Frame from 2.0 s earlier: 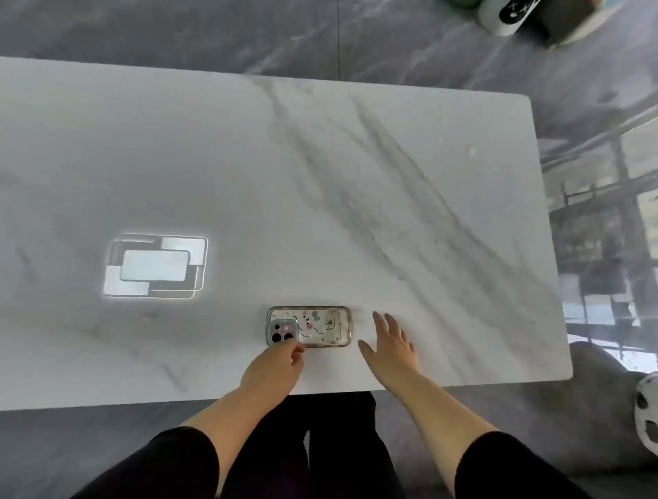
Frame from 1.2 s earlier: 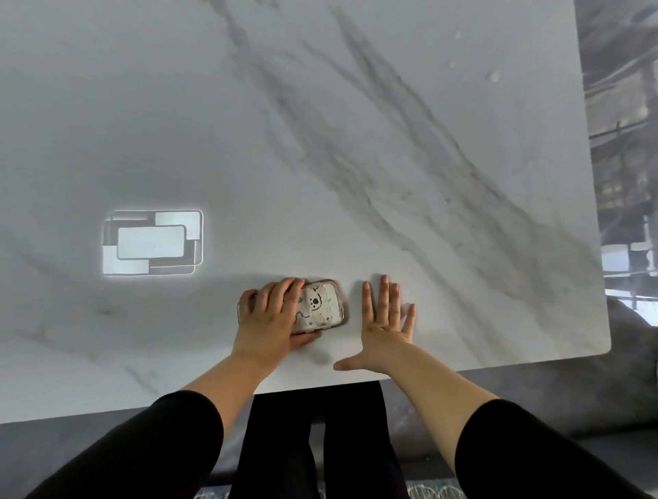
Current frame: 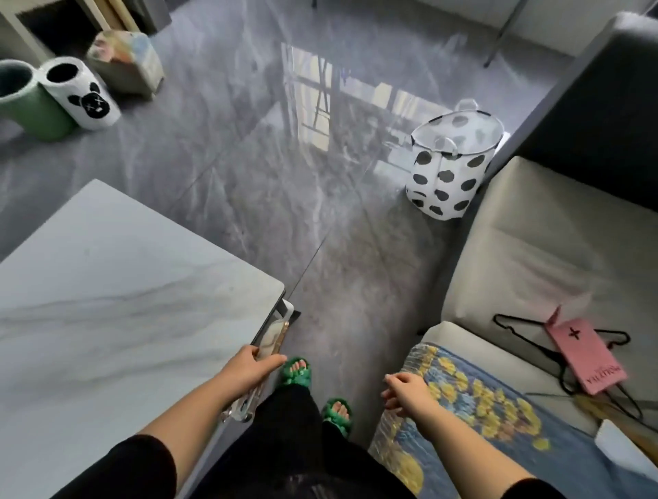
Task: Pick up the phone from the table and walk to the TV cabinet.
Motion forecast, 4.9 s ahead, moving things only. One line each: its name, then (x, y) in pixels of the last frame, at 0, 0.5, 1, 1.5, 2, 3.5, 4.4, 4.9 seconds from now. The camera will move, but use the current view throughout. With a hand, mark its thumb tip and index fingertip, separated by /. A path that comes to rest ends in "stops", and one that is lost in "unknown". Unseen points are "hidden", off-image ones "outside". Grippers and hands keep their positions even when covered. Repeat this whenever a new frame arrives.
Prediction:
phone in clear cartoon case: (260, 368) (285, 226) (278, 147) (211, 137) (112, 96) outside outside outside
left hand: (286, 355)/(264, 355) (301, 213)/(282, 230) (287, 135)/(281, 159) (210, 132)/(220, 150) (111, 87)/(128, 115) outside outside outside
right hand: (389, 380)/(386, 391) (384, 219)/(381, 225) (375, 137)/(377, 141) (232, 90)/(234, 94) (181, 61)/(186, 67) outside outside outside

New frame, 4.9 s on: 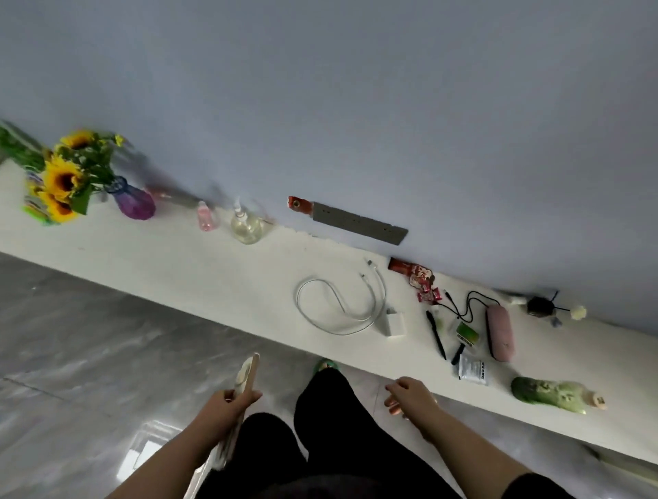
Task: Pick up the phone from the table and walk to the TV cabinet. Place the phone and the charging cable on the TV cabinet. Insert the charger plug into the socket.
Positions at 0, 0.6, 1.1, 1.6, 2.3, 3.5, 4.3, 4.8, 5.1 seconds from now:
phone in clear cartoon case: (236, 409) (227, 283) (264, 272) (269, 266) (279, 267) stops
white charger plug: (394, 323) (394, 323) (394, 323) (394, 323) (394, 323) (385, 321) (340, 262) (349, 233) (352, 232)
left hand: (261, 393)/(251, 407) (250, 290)/(236, 296) (267, 293)/(263, 272) (275, 291)/(272, 269) (312, 295)/(319, 271) (391, 321)/(379, 320) (346, 265)/(347, 267) (355, 232)/(351, 245) (358, 230)/(355, 243)
right hand: (389, 388)/(388, 399) (324, 313)/(320, 318) (291, 314)/(319, 303) (285, 322)/(321, 297) (316, 326)/(345, 301) (366, 352)/(408, 336) (323, 314)/(349, 278) stops

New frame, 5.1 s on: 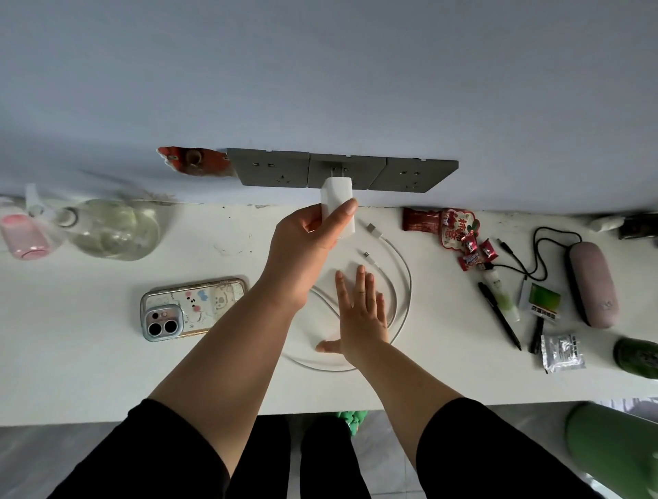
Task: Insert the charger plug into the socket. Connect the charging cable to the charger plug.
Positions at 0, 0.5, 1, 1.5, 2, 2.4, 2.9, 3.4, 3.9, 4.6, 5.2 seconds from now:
white charging cable: (347, 311) (347, 311) (347, 311) (347, 311) (347, 311) (347, 311) (347, 311) (347, 311) (347, 311) (370, 314) (364, 319)
left hand: (354, 199)/(349, 222) (354, 197)/(359, 213) (351, 192)/(354, 210) (351, 186)/(349, 203) (345, 211)/(349, 212) (353, 203)/(355, 212) (345, 199)/(348, 205) (351, 207)/(351, 213) (350, 215)/(351, 222) (402, 239)/(395, 246) (378, 264)/(388, 255)
right hand: (318, 344)/(343, 270) (317, 344)/(342, 270) (317, 343)/(343, 270) (316, 344)/(343, 270) (316, 344)/(345, 270) (315, 344)/(345, 270) (315, 344)/(345, 270) (315, 344)/(345, 270) (317, 344)/(344, 270) (390, 315)/(426, 279) (398, 311)/(423, 279)

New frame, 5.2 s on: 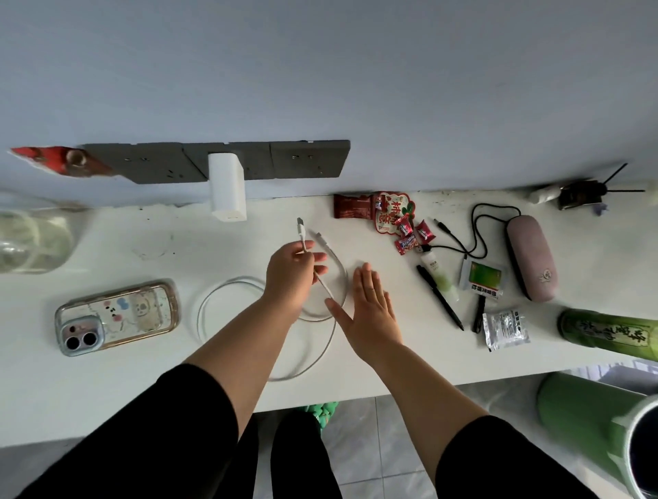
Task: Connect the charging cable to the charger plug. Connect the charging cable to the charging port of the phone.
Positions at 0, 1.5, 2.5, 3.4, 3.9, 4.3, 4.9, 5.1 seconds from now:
phone in clear cartoon case: (117, 317) (117, 317) (117, 317) (116, 317) (123, 312) (121, 344) hidden hidden
white charging cable: (288, 314) (259, 323) (267, 323) (269, 336) (270, 341) (269, 341) hidden hidden
left hand: (303, 256)/(315, 245) (230, 238)/(246, 238) (233, 227)/(249, 229) (137, 354)/(126, 284) (146, 349)/(122, 297) (128, 400)/(112, 322) unknown
right hand: (329, 302)/(359, 266) (296, 315)/(352, 273) (296, 314)/(352, 273) (305, 300)/(294, 302) (290, 307)/(278, 317) (291, 294)/(284, 303) unknown

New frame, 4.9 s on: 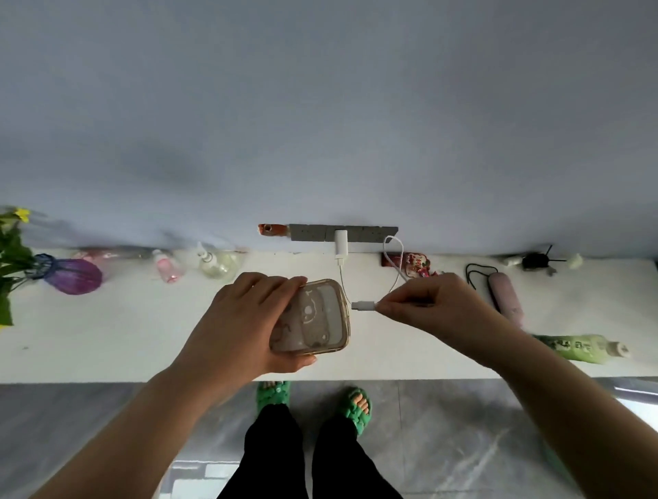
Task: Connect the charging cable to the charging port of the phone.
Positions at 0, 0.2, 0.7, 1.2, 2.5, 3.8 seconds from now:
phone in clear cartoon case: (288, 320) (274, 351) (248, 401) (242, 400) (226, 397) (255, 309)
white charging cable: (387, 264) (373, 274) (384, 282) (381, 280) (358, 284) (341, 307)
left hand: (314, 361)/(298, 283) (317, 383)/(296, 291) (307, 417)/(288, 309) (308, 418)/(291, 306) (289, 421)/(288, 311) (235, 303)/(237, 309)
right hand: (377, 305)/(374, 306) (375, 314)/(373, 320) (377, 333)/(370, 335) (370, 341)/(368, 341) (308, 416)/(294, 286) (299, 306)/(294, 317)

